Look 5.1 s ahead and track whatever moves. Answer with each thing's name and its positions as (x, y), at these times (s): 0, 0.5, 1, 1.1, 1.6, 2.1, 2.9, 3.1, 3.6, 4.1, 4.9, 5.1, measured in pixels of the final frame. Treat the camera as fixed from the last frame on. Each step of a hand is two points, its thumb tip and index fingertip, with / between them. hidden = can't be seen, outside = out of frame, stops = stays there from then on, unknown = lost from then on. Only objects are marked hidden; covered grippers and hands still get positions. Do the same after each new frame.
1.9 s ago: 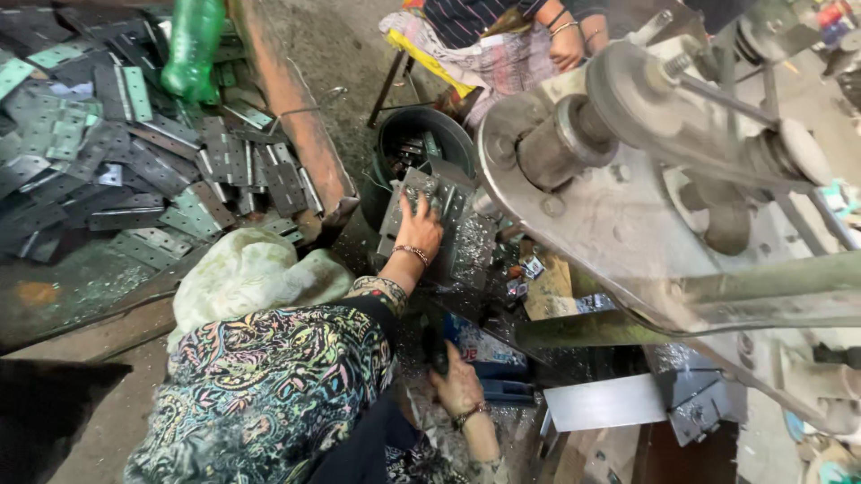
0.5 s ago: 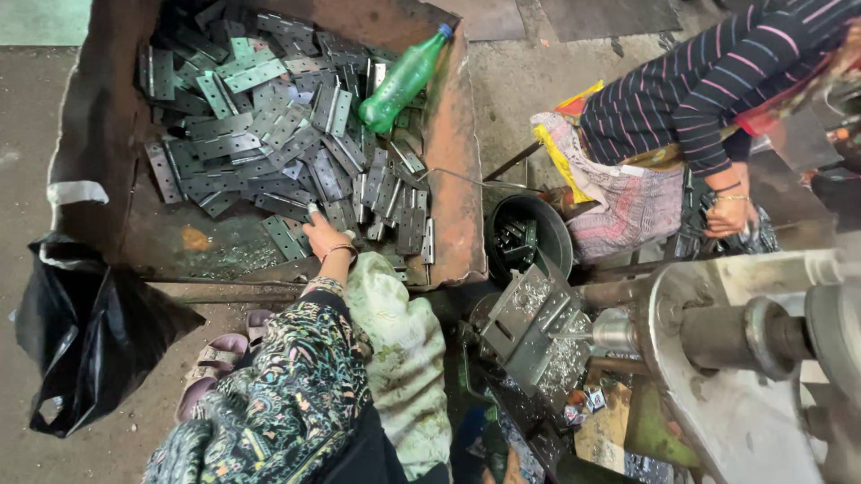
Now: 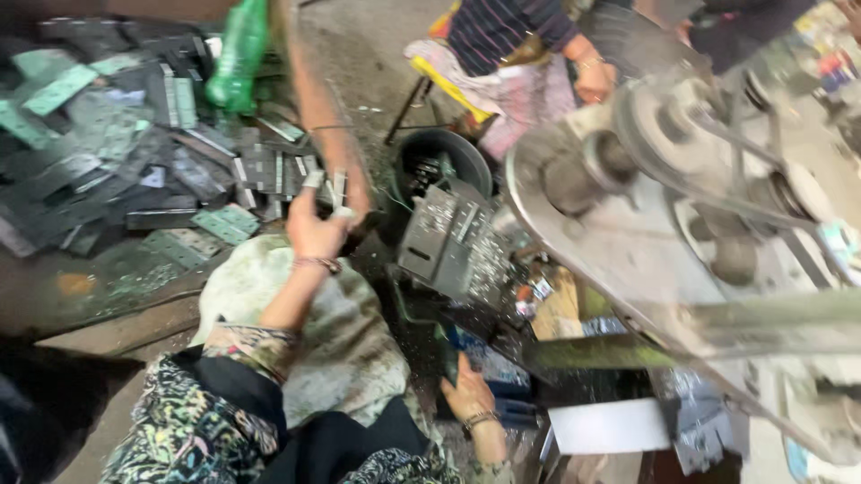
steel hinge with holes: (324, 192) (457, 240) (462, 233) (463, 232) (463, 223) (463, 220) (461, 223) (458, 225) (447, 278) (490, 287) (454, 254) (451, 253)
drill press lever with dark grip: (448, 360) (443, 360) (440, 365) (434, 377) (441, 365) (443, 366) (423, 382) (435, 371) (441, 361) (449, 358) (429, 381) (421, 381)
left hand: (345, 212)/(318, 179) (443, 295)/(448, 268) (450, 284)/(446, 266) (452, 284)/(448, 265) (444, 275)/(444, 260) (449, 262)/(448, 252) (451, 247)/(451, 239) (450, 254)/(450, 243) (425, 306)/(427, 291) (462, 277)/(464, 267) (446, 290)/(440, 277) (444, 288)/(437, 278)
right hand: (444, 384)/(464, 353) (432, 380)/(457, 345) (433, 391)/(455, 357) (423, 393)/(449, 361) (434, 394)/(453, 358) (439, 392)/(457, 362) (409, 387)/(433, 356) (428, 392)/(448, 362) (432, 383)/(458, 349) (496, 307)/(510, 296) (421, 394)/(449, 361) (409, 399)/(438, 361)

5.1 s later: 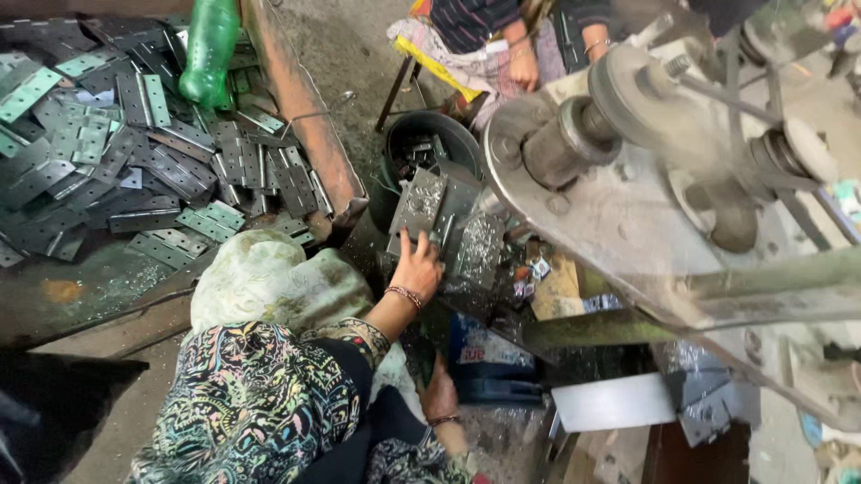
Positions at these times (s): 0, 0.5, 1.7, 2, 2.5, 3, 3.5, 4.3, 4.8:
steel hinge with holes: (443, 237) (448, 227) (455, 209) (455, 207) hidden hidden hidden hidden hidden
steel hinge with holes: (211, 222) (211, 222) (211, 222) (211, 222) (211, 222) (214, 226) (259, 185) (449, 217) (451, 216)
drill press lever with dark grip: (422, 366) (425, 366) (447, 349) (426, 367) (454, 346) (468, 362) (447, 351) (437, 350) (432, 362)
left hand: (439, 272)/(432, 263) (439, 256)/(436, 248) (446, 242)/(443, 232) (445, 240)/(442, 230) (269, 215)/(250, 202) (229, 218)/(175, 227) (289, 195)/(245, 173) (434, 276)/(441, 256) (441, 269)/(443, 252)
right hand: (412, 384)/(439, 345) (419, 379)/(440, 348) (444, 367)/(461, 335) (425, 377)/(441, 344) (449, 363)/(470, 327) (464, 376)/(480, 341) (445, 372)/(460, 340) (433, 375)/(455, 335) (427, 382)/(450, 345)

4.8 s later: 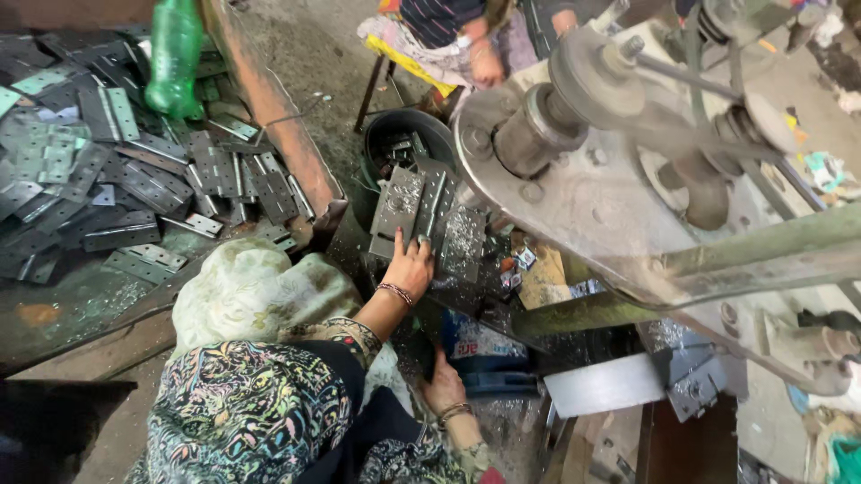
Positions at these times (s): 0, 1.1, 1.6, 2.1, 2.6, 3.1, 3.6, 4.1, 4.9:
steel hinge with holes: (432, 212) (434, 200) (429, 209) (435, 201) (419, 256) (418, 269) (426, 248) (426, 235) (430, 222)
drill press lever with dark grip: (424, 359) (425, 364) (419, 361) (416, 361) (429, 343) (447, 323) (437, 337) (428, 350) (424, 358)
left hand: (426, 266)/(427, 249) (423, 252)/(419, 244) (428, 238)/(424, 230) (427, 226)/(427, 215) (401, 285)/(402, 270) (411, 268)/(407, 253) (407, 247)/(406, 223) (418, 265)/(413, 257) (419, 253)/(418, 242)
right hand: (421, 380)/(441, 341) (420, 379)/(441, 344) (417, 378)/(438, 342) (403, 379)/(429, 341) (423, 361)/(442, 328) (447, 307)/(460, 289) (435, 283)/(439, 265) (424, 373)/(444, 340) (422, 379)/(442, 340)

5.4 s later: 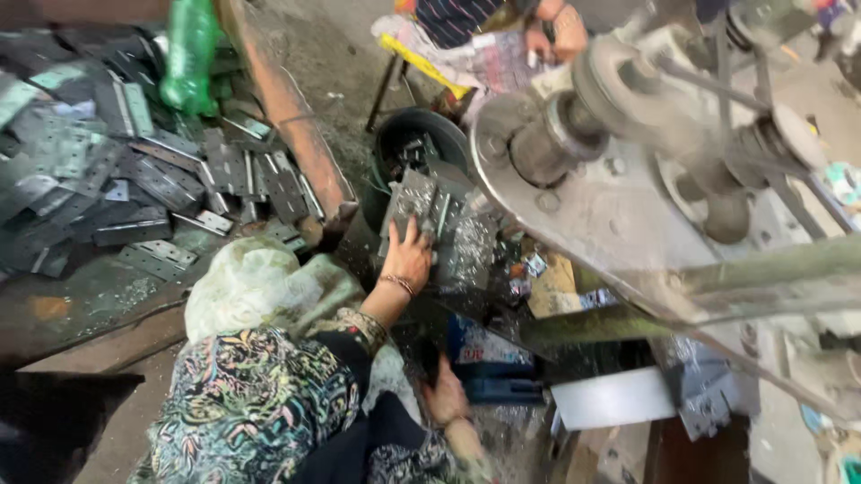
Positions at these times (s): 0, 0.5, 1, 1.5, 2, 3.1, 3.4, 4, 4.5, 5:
steel hinge with holes: (157, 259) (157, 259) (157, 259) (148, 259) (107, 267) (441, 225) (443, 219) (443, 206) (443, 197) (441, 208)
drill press lever with dark grip: (428, 366) (423, 368) (457, 348) (470, 352) (457, 352) (432, 352) (433, 349) (436, 354) stops
left hand: (430, 259)/(428, 244) (434, 247)/(435, 236) (231, 237)/(228, 227) (176, 265)/(197, 252) (134, 273)/(129, 243) (425, 286)/(432, 267) (427, 276)/(436, 258) (427, 260)/(424, 248) (428, 248)/(429, 232) (431, 237)/(431, 226)
right hand: (427, 383)/(447, 346) (416, 377)/(438, 346) (452, 361)/(469, 327) (467, 368)/(481, 335) (453, 365)/(468, 338) (427, 368)/(448, 334) (431, 371)/(451, 336) (432, 376)/(450, 339) stops

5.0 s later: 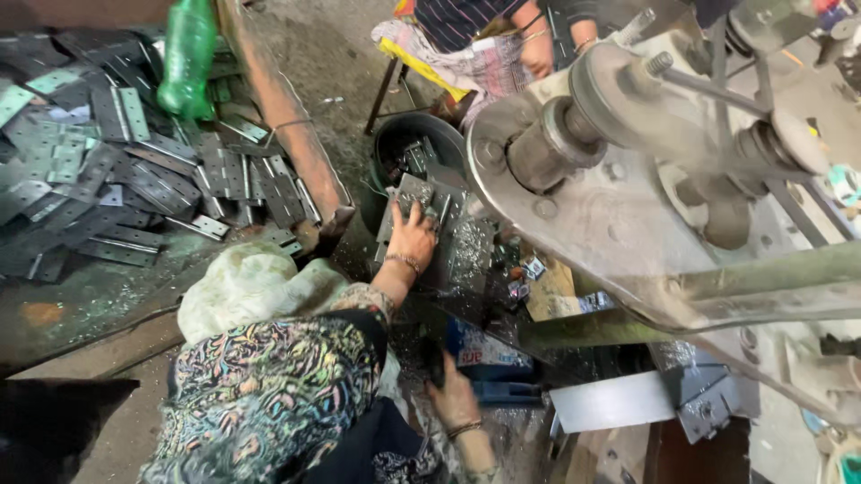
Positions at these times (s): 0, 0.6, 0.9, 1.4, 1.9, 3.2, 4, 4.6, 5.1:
steel hinge with holes: (440, 212) (440, 213) (426, 268) (424, 269) (470, 274) (433, 243) (436, 236) stops
drill press lever with dark grip: (433, 363) (432, 362) (431, 354) (441, 338) (441, 340) (431, 364) (425, 369) (423, 368) (416, 371)
left hand: (430, 241)/(430, 230) (431, 241)/(435, 223) (407, 300)/(412, 282) (413, 295)/(419, 274) (437, 274)/(436, 254) (423, 280)/(420, 269) (426, 262)/(424, 250) (430, 267)/(425, 255) (435, 263)/(429, 254)
right hand: (429, 382)/(448, 348) (427, 382)/(448, 348) (425, 375)/(447, 340) (436, 344)/(452, 318) (480, 288)/(491, 275) (425, 378)/(444, 344) (417, 385)/(439, 352) (419, 386)/(439, 351) (409, 376)/(434, 345)

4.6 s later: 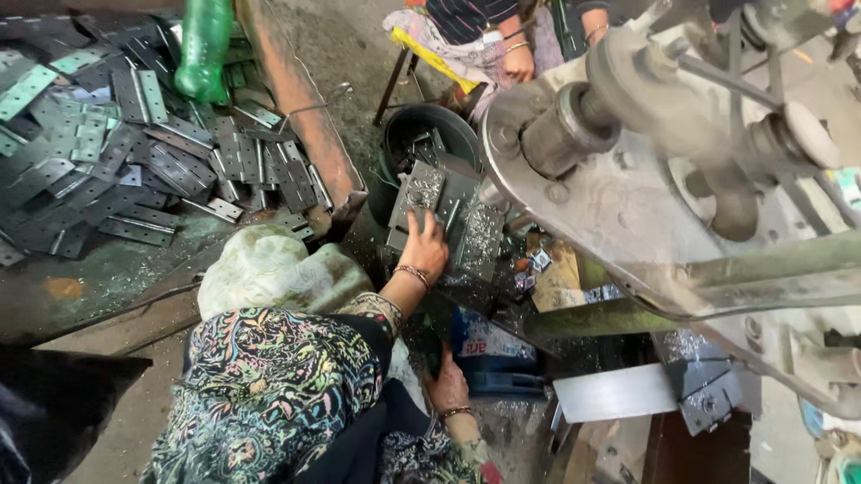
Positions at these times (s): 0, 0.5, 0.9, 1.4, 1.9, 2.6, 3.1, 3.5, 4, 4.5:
steel hinge with holes: (448, 222) (447, 219) (449, 208) (447, 210) (447, 211) (451, 198) hidden hidden hidden hidden
steel hinge with holes: hidden hidden hidden hidden hidden hidden (284, 219) (271, 212) (224, 219) (163, 196)
drill press lever with dark grip: (430, 355) (424, 358) (439, 346) (440, 342) (424, 358) (429, 354) (456, 342) (467, 349) (458, 345) (442, 339)
left hand: (439, 256)/(435, 245) (445, 252)/(439, 244) (442, 237)/(439, 229) (438, 247)/(434, 234) (435, 248)/(432, 235) (424, 230)/(430, 214) (288, 209)/(290, 199) (295, 219)/(294, 210) (232, 223)/(211, 206) (170, 207)/(139, 182)
right hand: (426, 373)/(446, 339) (416, 363)/(441, 333) (436, 370)/(455, 336) (437, 365)/(456, 331) (419, 368)/(443, 335) (424, 367)/(447, 336) (456, 362)/(468, 330) (464, 365)/(480, 331) (454, 358)/(472, 324) (438, 358)/(458, 326)

